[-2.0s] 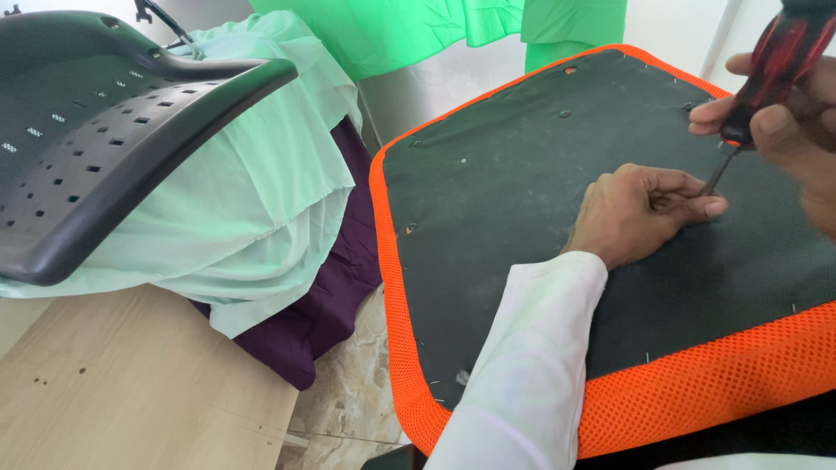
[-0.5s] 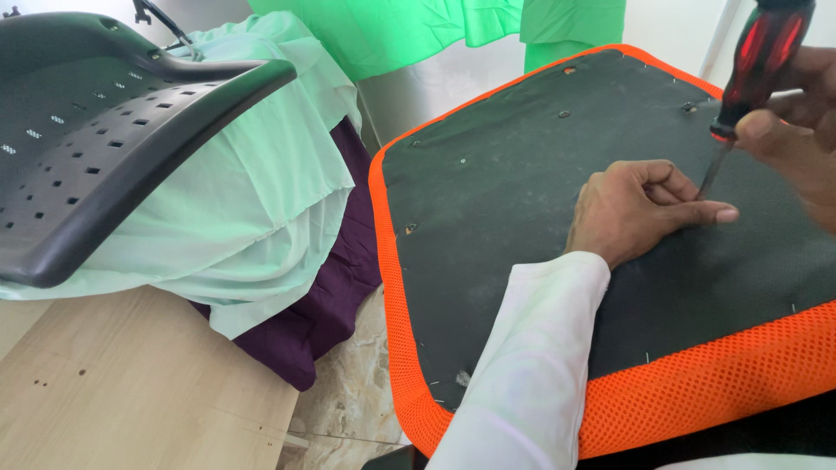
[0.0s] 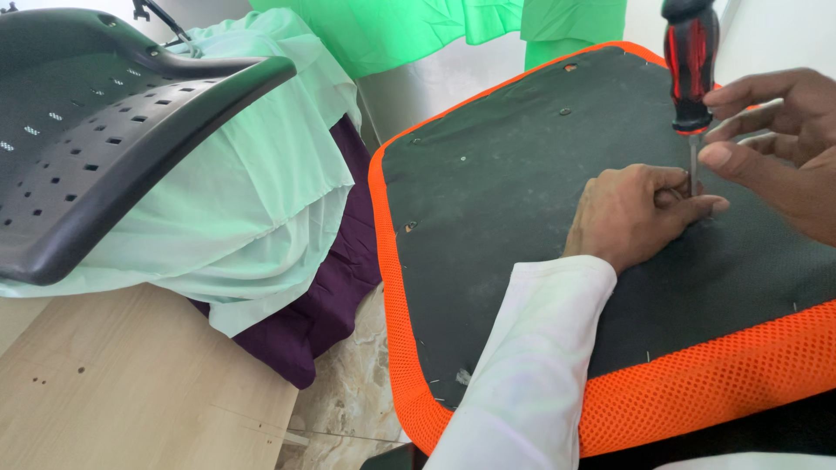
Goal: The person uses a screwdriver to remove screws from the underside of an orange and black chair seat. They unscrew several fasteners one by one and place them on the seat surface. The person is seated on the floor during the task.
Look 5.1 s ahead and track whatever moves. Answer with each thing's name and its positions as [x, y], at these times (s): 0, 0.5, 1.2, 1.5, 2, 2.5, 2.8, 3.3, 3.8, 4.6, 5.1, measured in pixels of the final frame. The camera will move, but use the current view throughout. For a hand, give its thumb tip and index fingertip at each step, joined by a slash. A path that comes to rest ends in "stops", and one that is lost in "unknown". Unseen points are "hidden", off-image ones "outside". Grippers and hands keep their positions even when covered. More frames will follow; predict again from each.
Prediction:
red and black screwdriver: [692, 104] [738, 104] [775, 93] [781, 105] [775, 96] [769, 95] [769, 95] [745, 101] [725, 109] [745, 103] [746, 101]
left hand: [727, 210]/[686, 217] [738, 209]/[722, 189] [731, 211]/[710, 193] [732, 215]/[709, 199] [734, 226]/[697, 211] [733, 217]/[700, 203] [731, 213]/[697, 202] [732, 215]/[702, 200] [725, 216]/[707, 205] [729, 212]/[713, 199] [730, 208]/[711, 194]
right hand: [705, 158]/[724, 100] [726, 115]/[726, 90] [737, 120]/[761, 62] [728, 130]/[763, 75] [729, 110]/[762, 57] [724, 110]/[760, 57] [731, 114]/[758, 63] [716, 127]/[744, 73] [713, 138]/[739, 70] [740, 108]/[743, 68] [753, 105]/[751, 61]

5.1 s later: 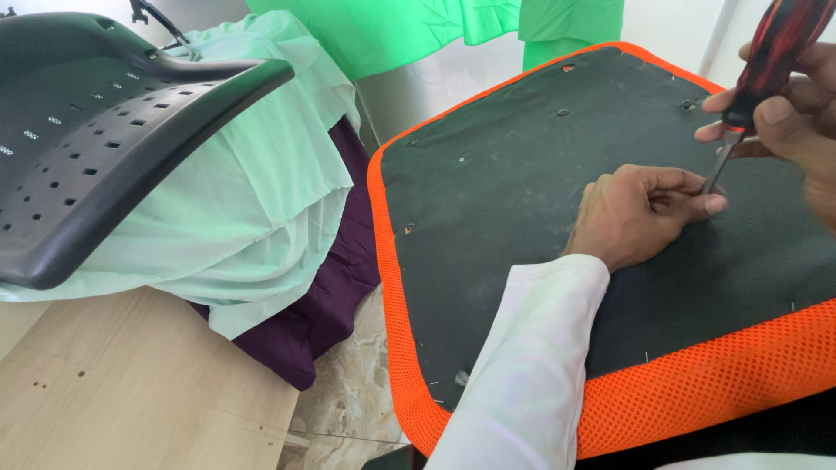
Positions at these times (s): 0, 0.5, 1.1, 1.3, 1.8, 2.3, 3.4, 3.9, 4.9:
red and black screwdriver: [747, 102] [752, 101] [752, 104] [752, 107] [773, 105] [759, 104] [760, 104] [748, 105] [777, 102]
left hand: [731, 208]/[712, 195] [731, 207]/[715, 194] [733, 217]/[705, 199] [735, 225]/[697, 211] [738, 219]/[708, 201] [735, 216]/[704, 197] [733, 206]/[709, 185] [732, 215]/[703, 194] [734, 214]/[706, 191]
right hand: [754, 106]/[752, 62] [751, 114]/[753, 71] [716, 131]/[746, 81] [727, 125]/[741, 78] [724, 128]/[751, 84] [735, 110]/[749, 71] [735, 107]/[758, 55] [744, 113]/[749, 74] [729, 117]/[763, 71]

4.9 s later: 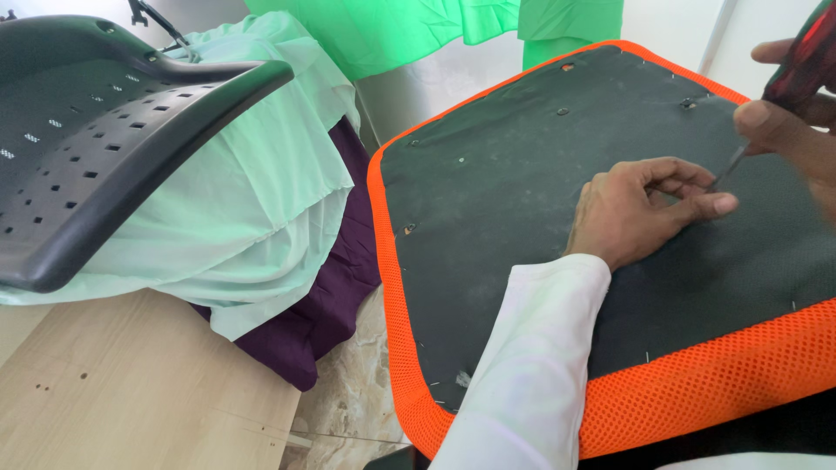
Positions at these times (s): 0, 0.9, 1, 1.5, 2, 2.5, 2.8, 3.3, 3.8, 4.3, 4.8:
red and black screwdriver: [777, 98] [749, 101] [754, 98] [749, 101] [786, 100] [798, 101] [795, 100] [792, 99] [790, 103] [801, 106] [796, 110]
left hand: [735, 211]/[706, 189] [738, 214]/[715, 199] [739, 217]/[716, 202] [734, 214]/[708, 197] [735, 211]/[713, 192] [731, 212]/[710, 189] [731, 215]/[715, 197] [739, 214]/[706, 199] [731, 222]/[704, 197] [677, 254]/[622, 177] [591, 258]/[594, 207]
right hand: [729, 113]/[763, 67] [713, 123]/[739, 71] [726, 108]/[744, 61] [737, 109]/[748, 79] [738, 111]/[748, 79] [735, 104]/[747, 76] [738, 103]/[754, 67] [746, 103]/[757, 61] [742, 104]/[754, 64] [748, 99]/[760, 70] [748, 110]/[758, 80]

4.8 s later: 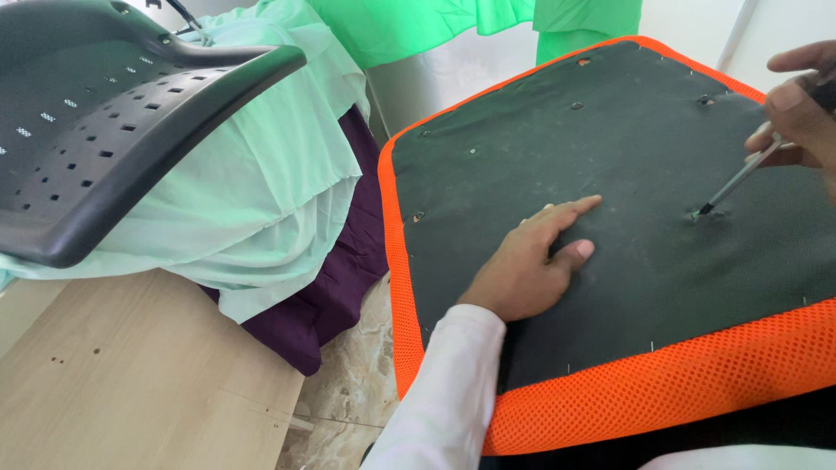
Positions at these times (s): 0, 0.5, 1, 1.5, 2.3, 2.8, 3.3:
red and black screwdriver: [818, 99] [811, 102] [811, 105] [786, 95] [780, 114] [763, 112] [721, 120]
orange and black chair seat: [610, 206] [610, 206] [610, 206] [598, 206] [591, 190] [575, 181] [562, 143]
small silver screw: hidden [576, 263] [571, 246] [431, 240] [419, 228] [407, 213] [399, 178]
left hand: [598, 244]/[603, 194] [569, 259]/[541, 259] [555, 243]/[550, 247] [424, 241]/[424, 239] [416, 234]/[419, 236] [405, 220]/[406, 222] [397, 183]/[398, 192]
right hand: [767, 99]/[780, 68] [771, 102]/[780, 79] [762, 96]/[776, 78] [745, 95]/[750, 108] [725, 113]/[740, 116] [707, 103]/[723, 107] [674, 103]/[692, 106]

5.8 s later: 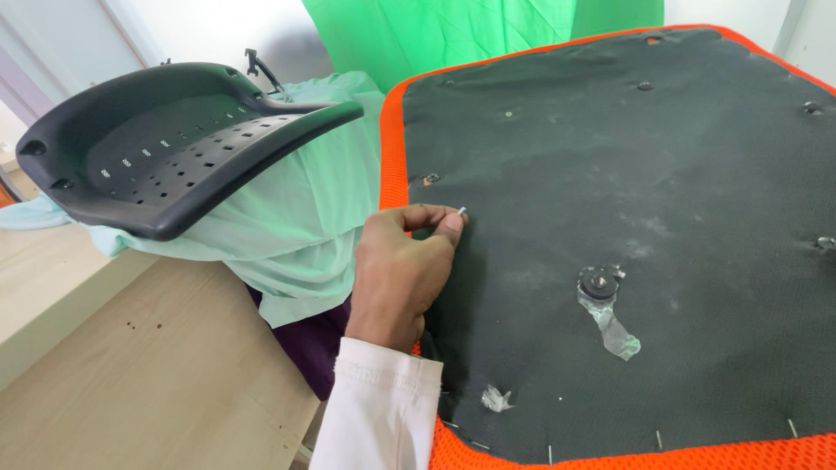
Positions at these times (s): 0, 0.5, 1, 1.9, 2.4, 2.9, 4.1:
red and black screwdriver: hidden [832, 212] outside outside outside hidden outside
orange and black chair seat: [669, 215] [665, 182] [655, 149] [680, 259] stops
small silver screw: [461, 210] [458, 187] [440, 174] [520, 293] [758, 228] [793, 239] hidden
left hand: [460, 212]/[452, 220] [454, 193]/[444, 194] [436, 177]/[421, 174] [513, 294]/[510, 288] [772, 248]/[745, 233] [806, 266]/[783, 248] [759, 253]/[785, 249]

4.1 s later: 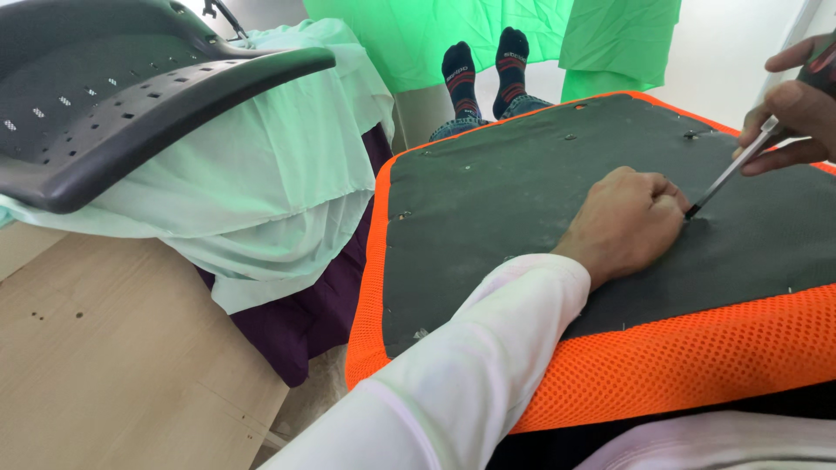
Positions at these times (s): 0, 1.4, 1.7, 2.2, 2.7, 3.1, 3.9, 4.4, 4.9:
red and black screwdriver: [794, 104] [768, 96] [755, 96] [749, 94] [728, 87] [732, 89] [734, 83] [721, 90] [708, 86]
left hand: [664, 206]/[684, 206] [723, 210]/[701, 202] [721, 211]/[697, 206] [726, 212]/[693, 210] [714, 213]/[685, 213] [715, 211]/[692, 204] [711, 218]/[678, 219] [711, 210]/[668, 219] [718, 197]/[699, 180]
right hand: [765, 92]/[774, 67] [752, 93]/[793, 34] [761, 93]/[774, 39] [750, 97]/[765, 43] [708, 54]/[742, 10] [734, 48]/outside [705, 87]/outside [704, 81]/[733, 14] [713, 80]/[715, 33]

